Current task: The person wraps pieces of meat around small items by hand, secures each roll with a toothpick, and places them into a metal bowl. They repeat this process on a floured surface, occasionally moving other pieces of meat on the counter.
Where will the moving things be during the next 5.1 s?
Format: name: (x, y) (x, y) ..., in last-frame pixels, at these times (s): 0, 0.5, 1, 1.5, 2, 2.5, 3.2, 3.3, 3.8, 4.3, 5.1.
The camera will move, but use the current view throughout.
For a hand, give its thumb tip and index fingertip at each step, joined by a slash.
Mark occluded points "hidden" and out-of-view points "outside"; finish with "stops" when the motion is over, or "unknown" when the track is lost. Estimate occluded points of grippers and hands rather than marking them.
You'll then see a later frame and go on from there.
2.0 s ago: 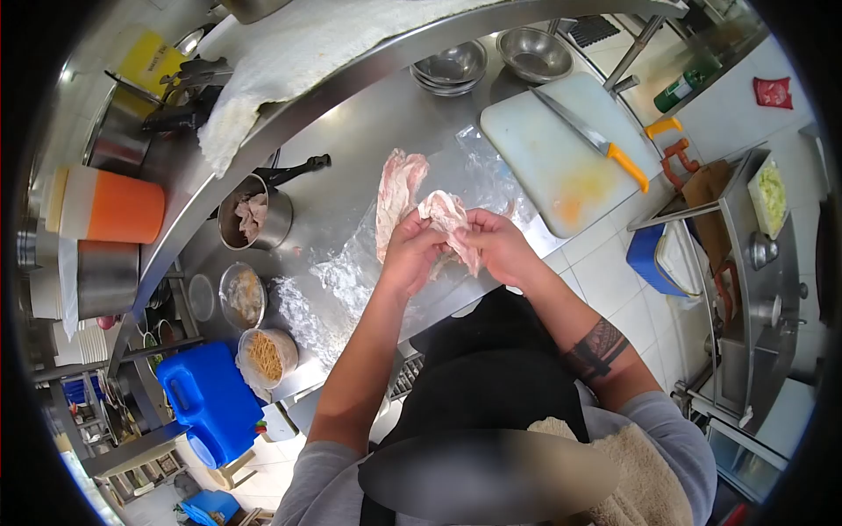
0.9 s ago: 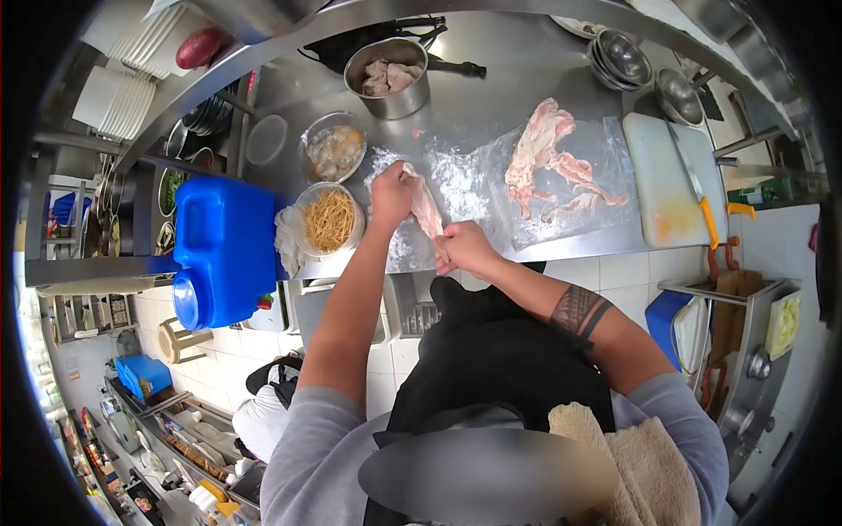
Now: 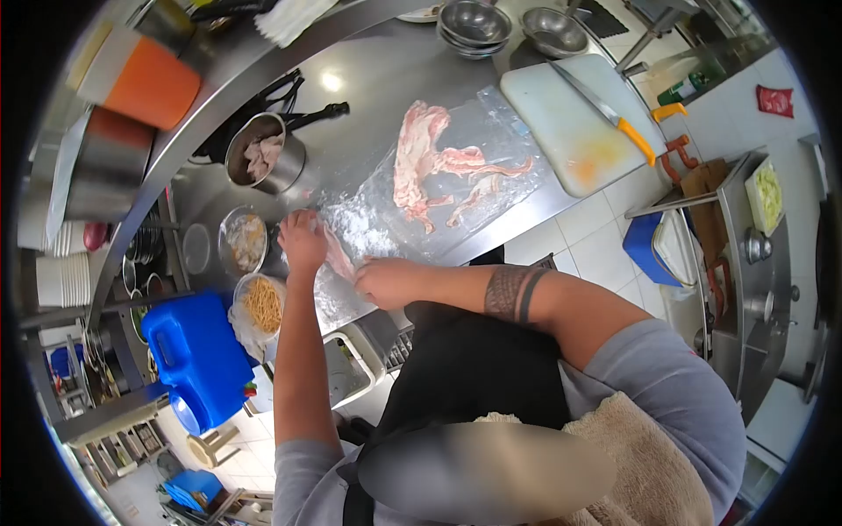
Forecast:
wide raw meat strip: (337, 254) (320, 234) (324, 244) (324, 244) (324, 244) (324, 244) (324, 244) (324, 244) (324, 244) (324, 244) (328, 269)
narrow raw meat strip: (460, 160) (456, 160) (459, 130) (398, 207) (349, 273) (344, 251) (347, 255) (348, 255) (336, 250) (335, 249) hidden
left hand: (317, 222)/(313, 211) (340, 248)/(337, 236) (408, 219)/(398, 198) (379, 220)/(383, 206) (343, 299)/(347, 284) (355, 282)/(361, 281) (354, 288)/(356, 289) (357, 289)/(357, 290) (356, 291)/(357, 290) (359, 293)/(350, 291) (357, 307)/(351, 292)
right hand: (380, 290)/(371, 287) (480, 160)/(474, 153) (461, 122)/(454, 126) (397, 204)/(388, 202) (340, 262)/(336, 257) (315, 224)/(313, 223) (337, 225)/(327, 228) (335, 220)/(323, 215) (302, 206)/(305, 204) (297, 199)/(293, 196) (285, 260)/(282, 257)

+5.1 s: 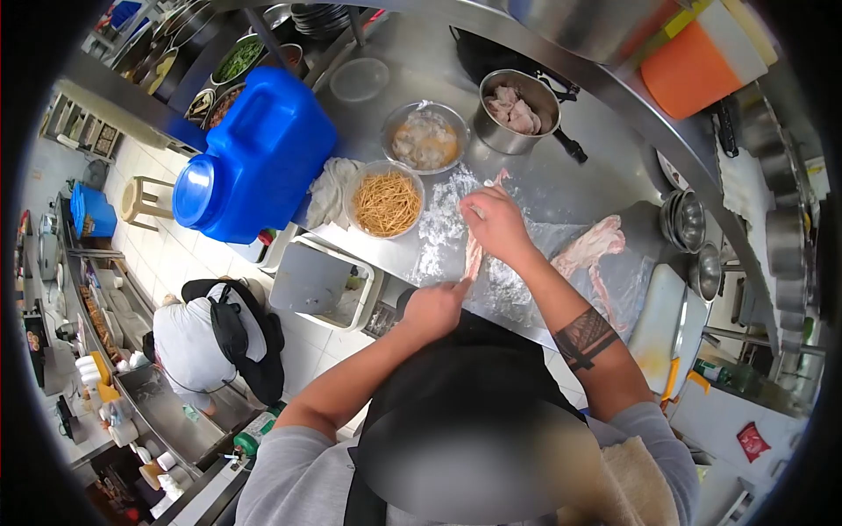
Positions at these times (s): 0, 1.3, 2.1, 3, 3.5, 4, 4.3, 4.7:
wide raw meat strip: (474, 247) (483, 220) (487, 220) (488, 216) (489, 213) (492, 209) (492, 215) (490, 217)
left hand: (460, 296)/(466, 280) (451, 292)/(465, 283) (466, 278)/(481, 265) (466, 272)/(486, 257) (479, 252)/(480, 245) (479, 241)/(481, 235) (472, 255)/(481, 242) (474, 257)/(486, 244)
right hand: (467, 207)/(466, 201) (477, 268)/(475, 258) (476, 275)/(479, 274) (470, 285)/(477, 282) (489, 255)/(490, 250) (483, 267)/(482, 255) stops

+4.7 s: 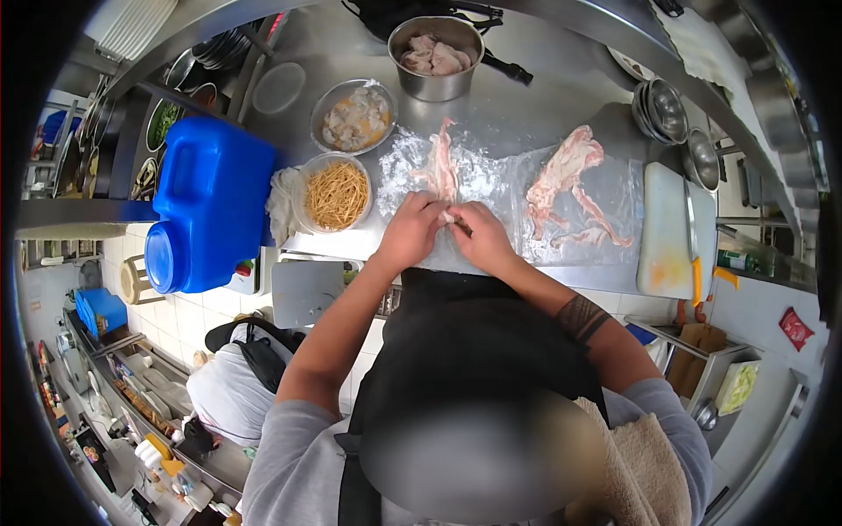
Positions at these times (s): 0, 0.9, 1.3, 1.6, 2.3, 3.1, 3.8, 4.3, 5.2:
wide raw meat strip: (442, 171) (444, 167) (444, 167) (441, 165) (444, 158) (446, 143) (450, 148) (446, 191) (415, 231)
left hand: (439, 218)/(446, 201) (433, 201)/(435, 192) (436, 210)/(439, 191) (441, 206)/(445, 185) (438, 176)/(429, 166) (441, 148)/(439, 131) (442, 143)/(450, 136) (447, 185)/(459, 180) (437, 237)/(430, 225)
right hand: (453, 222)/(451, 208) (461, 197)/(458, 189) (459, 208)/(450, 189) (450, 196)/(447, 182) (452, 182)/(452, 166) (450, 147)/(452, 137) (460, 147)/(456, 136) (459, 187)/(453, 172) (339, 186)/(337, 185)

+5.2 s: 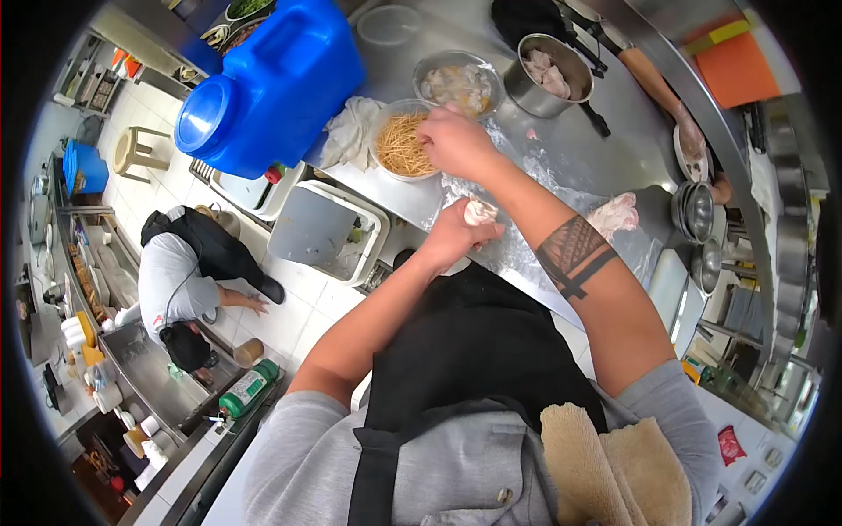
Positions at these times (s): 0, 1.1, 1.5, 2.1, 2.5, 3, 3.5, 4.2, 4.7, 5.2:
wide raw meat strip: (480, 213) (521, 175) (523, 171) (531, 169) (536, 165) (549, 167) (559, 168) (554, 165) hidden hidden
toothpick: hidden (544, 192) (545, 186) (551, 189) (559, 182) (563, 186) hidden hidden hidden hidden
left hand: (502, 226)/(494, 214) (516, 153)/(521, 153) (520, 149)/(522, 146) (529, 153)/(530, 150) (531, 148)/(538, 145) (535, 141)/(553, 149) (559, 168)/(569, 148) (554, 164)/(549, 140) (511, 185)/(509, 176) (555, 247)/(554, 241)
right hand: (428, 138)/(424, 136) (548, 202)/(555, 202) (549, 198)/(556, 197) (555, 198)/(562, 197) (566, 198)/(575, 198) (570, 196)/(578, 198) (582, 187)/(581, 186) (560, 185)/(555, 176) (579, 168)/(570, 163) (607, 279)/(610, 275)

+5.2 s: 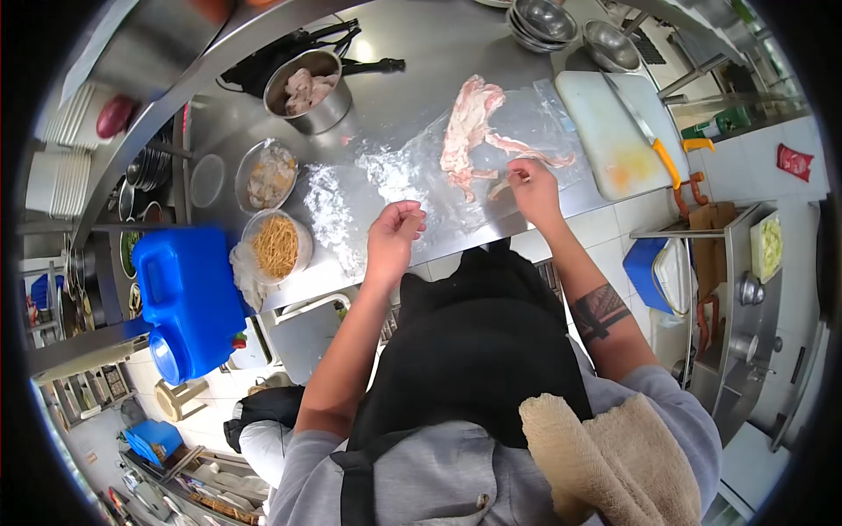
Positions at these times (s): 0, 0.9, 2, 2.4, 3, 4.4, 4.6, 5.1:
large slab of sliced raw meat: (466, 129) (481, 122) (493, 133) (493, 138) (499, 149) (485, 136) stops
fatty raw meat slice: hidden hidden hidden hidden hidden (583, 136) (573, 135) (518, 144)
left hand: (418, 208)/(419, 202) (475, 158)/(466, 139) (507, 150)/(497, 127) (508, 144)/(496, 132) (500, 135)/(502, 142) (491, 136)/(469, 125) (549, 130)/(548, 106) (513, 130)/(520, 133)
right hand: (510, 169)/(511, 162) (481, 134)/(483, 141) (526, 115)/(527, 99) (529, 121)/(531, 109) (539, 159)/(542, 153) (603, 144)/(599, 147) (583, 140)/(575, 140) (524, 132)/(532, 140)

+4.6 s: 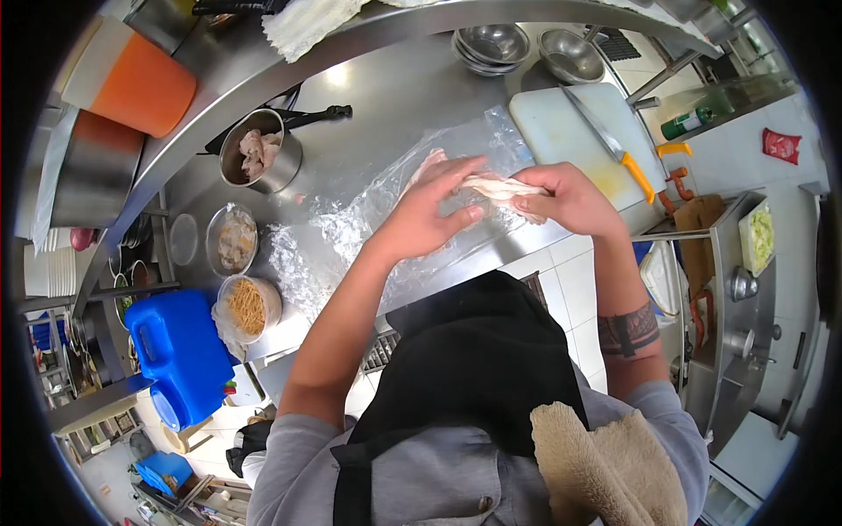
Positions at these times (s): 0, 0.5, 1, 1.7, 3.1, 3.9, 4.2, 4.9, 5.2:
fatty raw meat slice: (505, 191) (456, 197) (460, 202) (460, 182) (428, 212) (332, 262) (325, 262) (322, 280) (331, 267)
left hand: (474, 192)/(476, 162) (447, 185)/(457, 185) (455, 200)/(457, 206) (450, 194)/(444, 189) (406, 186)/(422, 181) (314, 258)/(328, 227) (293, 262)/(319, 227) (297, 274)/(318, 248) (258, 284)/(281, 256)
right hand: (516, 196)/(509, 194) (461, 184)/(472, 190) (461, 196)/(461, 199) (463, 198)/(461, 193) (432, 202)/(420, 180) (350, 271)/(356, 241) (332, 282)/(339, 253) (323, 267)/(324, 254) (381, 204)/(372, 200)

